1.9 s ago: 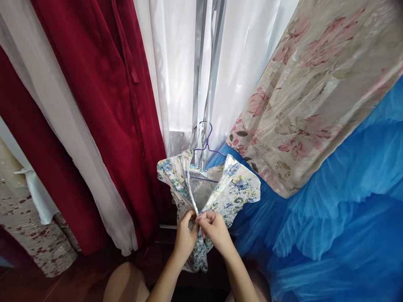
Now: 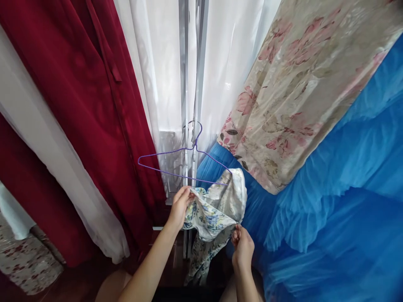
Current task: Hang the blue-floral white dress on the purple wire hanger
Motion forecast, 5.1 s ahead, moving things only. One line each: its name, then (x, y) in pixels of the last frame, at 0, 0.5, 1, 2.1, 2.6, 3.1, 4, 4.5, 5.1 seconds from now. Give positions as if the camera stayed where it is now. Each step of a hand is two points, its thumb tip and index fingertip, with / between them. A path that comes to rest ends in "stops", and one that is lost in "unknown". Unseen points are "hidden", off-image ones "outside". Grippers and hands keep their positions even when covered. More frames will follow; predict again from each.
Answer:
blue-floral white dress: (211, 220) (200, 253) (206, 267) (186, 206) (198, 211) (187, 208) hidden hidden (172, 216)
left hand: (189, 189)/(190, 190) (217, 220)/(222, 209) (181, 295)/(179, 281) (170, 162)/(175, 155) (161, 156)/(157, 157) (141, 178)/(143, 173) unknown
right hand: (239, 222)/(237, 228) (217, 223)/(196, 227) (218, 232)/(217, 224) (224, 186)/(223, 172) (238, 171)/(231, 173) (241, 183)/(225, 182) unknown

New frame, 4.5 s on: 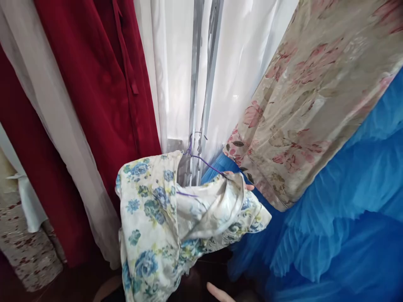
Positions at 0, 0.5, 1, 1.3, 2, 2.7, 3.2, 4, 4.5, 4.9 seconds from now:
blue-floral white dress: hidden (174, 224) (184, 224) (184, 221) (184, 218) (182, 214) (178, 221) (189, 223) (190, 269) (213, 253)

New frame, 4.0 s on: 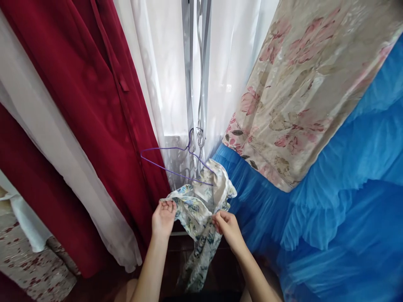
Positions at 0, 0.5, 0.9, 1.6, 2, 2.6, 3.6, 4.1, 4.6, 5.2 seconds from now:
blue-floral white dress: (201, 216) (214, 260) (230, 241) (200, 206) (200, 210) (199, 213) (176, 269) (162, 270) (202, 207) (197, 212)
purple wire hanger: (186, 159) (186, 159) (186, 159) (186, 159) (186, 159) (195, 160) (129, 199) (217, 221) (217, 147) (206, 162)
left hand: (167, 201)/(166, 205) (223, 221)/(225, 216) (215, 246)/(212, 250) (180, 199)/(183, 203) (154, 200)/(151, 198) (167, 159)/(163, 159) (148, 165)/(152, 188) (246, 195)/(241, 196) unknown
right hand: (212, 215)/(215, 227) (219, 247)/(218, 253) (256, 207)/(259, 211) (214, 165)/(217, 168) (224, 166)/(225, 169) unknown

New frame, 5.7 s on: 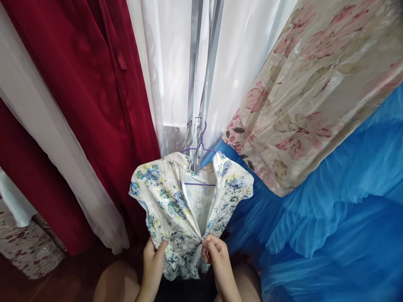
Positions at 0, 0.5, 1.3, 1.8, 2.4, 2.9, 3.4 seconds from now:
blue-floral white dress: (188, 211) (198, 201) (187, 207) (190, 203) (198, 215) (207, 249) (215, 262)
left hand: (167, 238)/(163, 232) (200, 242)/(201, 238) (192, 222)/(195, 224) (187, 157)/(190, 158) (162, 198)/(163, 201) (215, 217)/(216, 219) (195, 271)/(192, 268)
right hand: (203, 238)/(205, 253) (201, 239)/(199, 256) (208, 164)/(203, 172) (199, 184)/(198, 199) (227, 214)/(221, 219) (208, 233)/(202, 234) (225, 242)/(217, 239)

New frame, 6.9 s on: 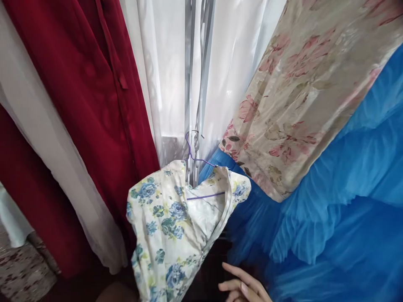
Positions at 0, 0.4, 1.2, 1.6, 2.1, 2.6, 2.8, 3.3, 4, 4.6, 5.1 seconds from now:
blue-floral white dress: hidden (179, 220) (187, 216) (181, 215) (180, 206) (194, 217) (197, 233) (217, 278) (228, 236) (193, 229) (184, 224)

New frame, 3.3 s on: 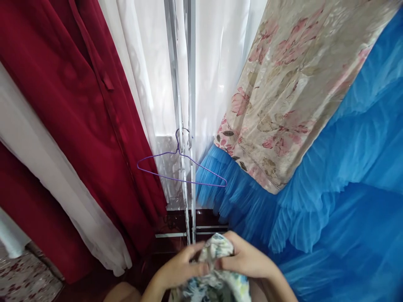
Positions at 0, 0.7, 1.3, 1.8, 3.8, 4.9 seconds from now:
blue-floral white dress: (213, 273) (223, 232) (188, 227) (179, 223) (187, 216) (182, 219)
purple wire hanger: (181, 164) (181, 164) (181, 164) (181, 164) (206, 158) (193, 168)
left hand: (208, 267)/(209, 245) (219, 243)/(219, 226) (144, 211)/(147, 215) (124, 190)/(129, 191) (162, 197)/(177, 190) (176, 253)/(177, 235)
right hand: (217, 262)/(218, 260) (220, 196)/(222, 195) (202, 167)/(203, 167) (202, 173)/(199, 176) (255, 179)/(251, 183) (192, 228)/(194, 235)

